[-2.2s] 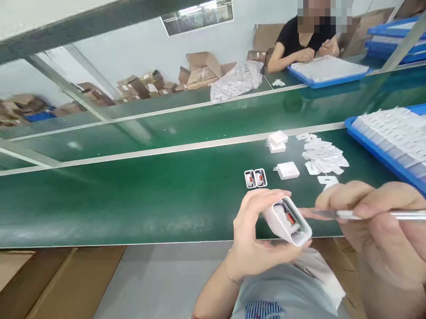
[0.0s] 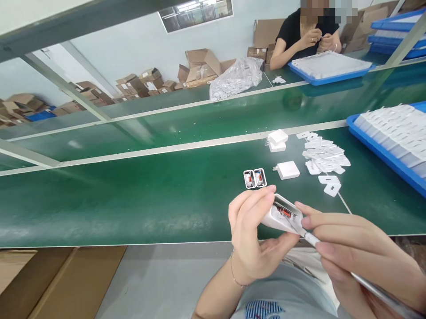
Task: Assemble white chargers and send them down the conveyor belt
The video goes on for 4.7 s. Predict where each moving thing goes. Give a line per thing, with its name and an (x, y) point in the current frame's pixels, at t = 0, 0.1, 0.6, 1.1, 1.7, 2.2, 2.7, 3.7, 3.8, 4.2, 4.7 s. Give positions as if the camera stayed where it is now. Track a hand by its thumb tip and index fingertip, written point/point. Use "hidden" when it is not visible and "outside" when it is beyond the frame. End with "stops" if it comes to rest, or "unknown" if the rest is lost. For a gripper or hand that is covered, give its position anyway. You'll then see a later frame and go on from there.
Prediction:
metal craft knife: (343, 266) (342, 267) (346, 269) (350, 268) (349, 265) (351, 257) (344, 268) (337, 267) (336, 267) (339, 268) (352, 276)
left hand: (297, 223)/(275, 197) (297, 223)/(275, 196) (299, 223)/(275, 196) (293, 222)/(279, 196) (294, 221)/(280, 196) (284, 213)/(286, 200) (289, 213)/(279, 197) (292, 220)/(269, 195) (295, 223)/(269, 197) (303, 226)/(275, 198) (304, 227)/(276, 199)
right hand: (319, 244)/(312, 262) (316, 245)/(310, 269) (318, 249)/(313, 262) (325, 248)/(321, 264) (323, 242)/(320, 259) (316, 243)/(309, 251) (315, 242)/(319, 255) (309, 252)/(299, 256) (312, 246)/(303, 250) (322, 246)/(306, 250) (330, 277)/(320, 271)

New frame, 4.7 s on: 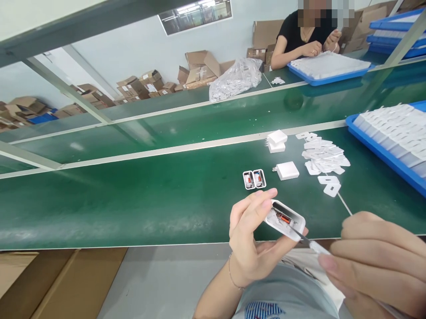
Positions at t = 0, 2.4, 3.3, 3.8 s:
white charger body: (285, 220) (270, 210) (274, 203) (265, 203)
metal craft knife: (353, 278) (370, 226) (334, 200) (332, 214)
left hand: (303, 229)/(274, 200) (288, 217)/(262, 193) (275, 205)/(275, 191) (280, 210)/(259, 193)
right hand: (330, 280)/(320, 274) (355, 224)/(332, 217) (320, 206)/(294, 203) (327, 246)/(303, 205)

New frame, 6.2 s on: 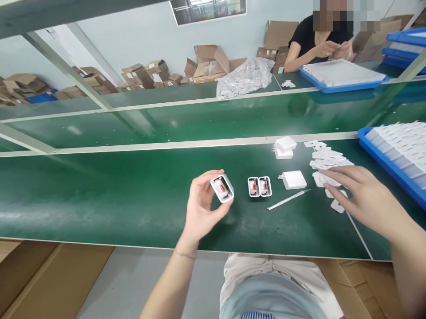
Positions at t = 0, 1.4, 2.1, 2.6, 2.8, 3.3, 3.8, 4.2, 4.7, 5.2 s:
white charger body: (222, 188) (245, 187) (249, 187) (253, 187) stops
white charger body: (253, 186) (253, 186) (260, 186) (265, 186) stops
white charger body: (265, 186) (265, 186) (271, 185) (277, 186) stops
white charger body: (294, 180) (294, 180) (283, 182) (288, 181) stops
metal craft knife: (289, 199) (296, 194) (272, 168) stops
white charger end cap: hidden hidden (312, 143) (280, 172) (257, 183) (254, 187) stops
left hand: (235, 199)/(222, 177) (229, 163)/(244, 164) (260, 198)/(260, 178) (258, 203)/(258, 178) (258, 200)/(257, 180) (259, 202)/(254, 172) (259, 201)/(254, 171) (260, 194)/(261, 179) (259, 190)/(261, 175) (259, 177)/(265, 179)
right hand: (321, 186)/(313, 174) (297, 190)/(292, 194) (310, 139)/(307, 138) (282, 168)/(272, 165) (256, 182)/(249, 185) (253, 190)/(247, 177) (257, 188)/(249, 174) (259, 189)/(251, 175) (274, 182)/(263, 159) (346, 199)/(335, 193)

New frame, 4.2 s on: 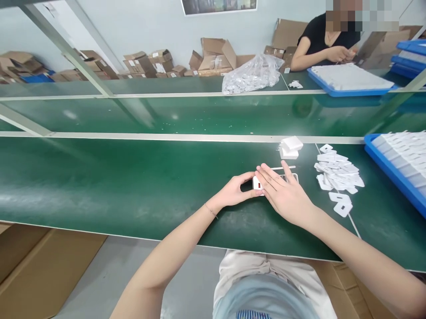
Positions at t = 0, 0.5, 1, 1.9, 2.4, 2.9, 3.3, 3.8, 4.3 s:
white charger body: (257, 184) (259, 185) (260, 186) (263, 187) (259, 185) (259, 186) (252, 182) (288, 219) (276, 221)
white charger end cap: (258, 184) (259, 185) (259, 186) (262, 187) (259, 185) (259, 186) (249, 181) hidden hidden
white charger end cap: hidden hidden (335, 197) (284, 187) (271, 186) (269, 187) (273, 184) stops
left hand: (264, 193)/(265, 178) (264, 189)/(265, 174) (264, 176)/(269, 179) (275, 199)/(277, 169) (273, 200)/(265, 164) (272, 199)/(265, 167) (271, 198)/(265, 174) (289, 251)/(282, 189) (277, 236)/(264, 195)
right hand: (263, 188)/(256, 173) (280, 182)/(271, 158) (350, 203)/(337, 198) (289, 184)/(279, 182) (272, 187)/(260, 176) (272, 188)/(264, 175) (282, 190)/(290, 155) (280, 231)/(292, 196) (270, 232)/(271, 210)

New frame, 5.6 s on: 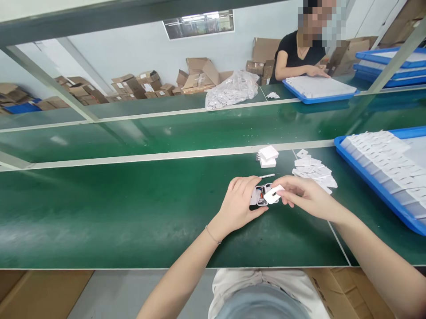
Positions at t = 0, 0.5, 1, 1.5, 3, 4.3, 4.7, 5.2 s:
white charger end cap: (274, 194) (261, 195) (261, 195) (259, 196) (262, 195) stops
white charger end cap: hidden hidden hidden hidden (301, 162) (274, 193) stops
left hand: (266, 207)/(264, 182) (266, 206)/(260, 179) (266, 204)/(259, 180) (264, 201)/(260, 180) (276, 204)/(269, 181) (275, 202)/(270, 178) (275, 200)/(270, 175) (279, 200)/(273, 178)
right hand: (277, 193)/(270, 190) (262, 196)/(252, 190) (261, 197)/(258, 186) (263, 197)/(257, 185) (300, 163)/(298, 162) (272, 190)/(270, 186) (272, 190)/(270, 186) (272, 192)/(267, 183)

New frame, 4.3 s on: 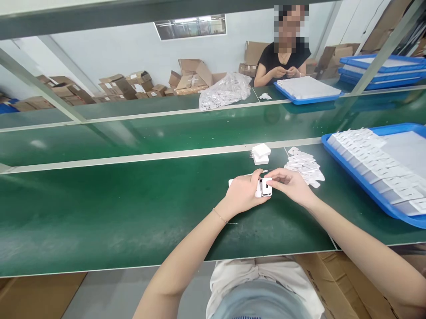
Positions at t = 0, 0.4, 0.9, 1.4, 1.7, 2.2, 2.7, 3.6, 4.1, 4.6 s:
white charger body: (231, 183) (231, 183) (231, 183) (231, 183) (231, 183) (231, 183) (235, 191) (233, 189) (231, 190) (244, 196)
white charger body: (244, 190) (244, 190) (244, 190) (244, 190) (244, 190) (244, 190) (245, 191) (244, 191) (241, 190) (256, 196)
white charger body: (258, 190) (258, 190) (258, 190) (258, 190) (258, 190) (258, 190) (258, 190) (258, 190) (251, 188) (269, 196)
white charger body: (266, 189) (266, 189) (266, 189) (266, 190) (266, 190) (266, 185) (265, 191) (266, 186) (262, 188) (280, 195)
white charger end cap: hidden hidden hidden hidden hidden (233, 188) (235, 190) (233, 189) (231, 197) hidden
white charger end cap: (244, 190) (244, 190) (244, 190) (244, 190) (244, 190) (244, 190) (244, 191) (244, 191) (242, 198) hidden
white charger end cap: (267, 186) (266, 187) (266, 186) (266, 189) (266, 190) (266, 185) (266, 185) (266, 185) (264, 195) hidden
left hand: (268, 196)/(263, 173) (268, 194)/(263, 171) (271, 194)/(266, 173) (267, 191)/(261, 177) (267, 190)/(261, 179) (238, 174)/(231, 163) (248, 201)/(242, 179) (227, 177)/(227, 173) (235, 183)/(232, 173) (261, 201)/(250, 181)
right hand: (265, 183)/(262, 180) (265, 184)/(263, 180) (265, 186)/(260, 178) (257, 177)/(264, 183) (258, 179)/(265, 184) (277, 177)/(270, 170) (246, 162)/(254, 181) (273, 147)/(266, 159) (260, 183)/(257, 174) (279, 194)/(274, 175)

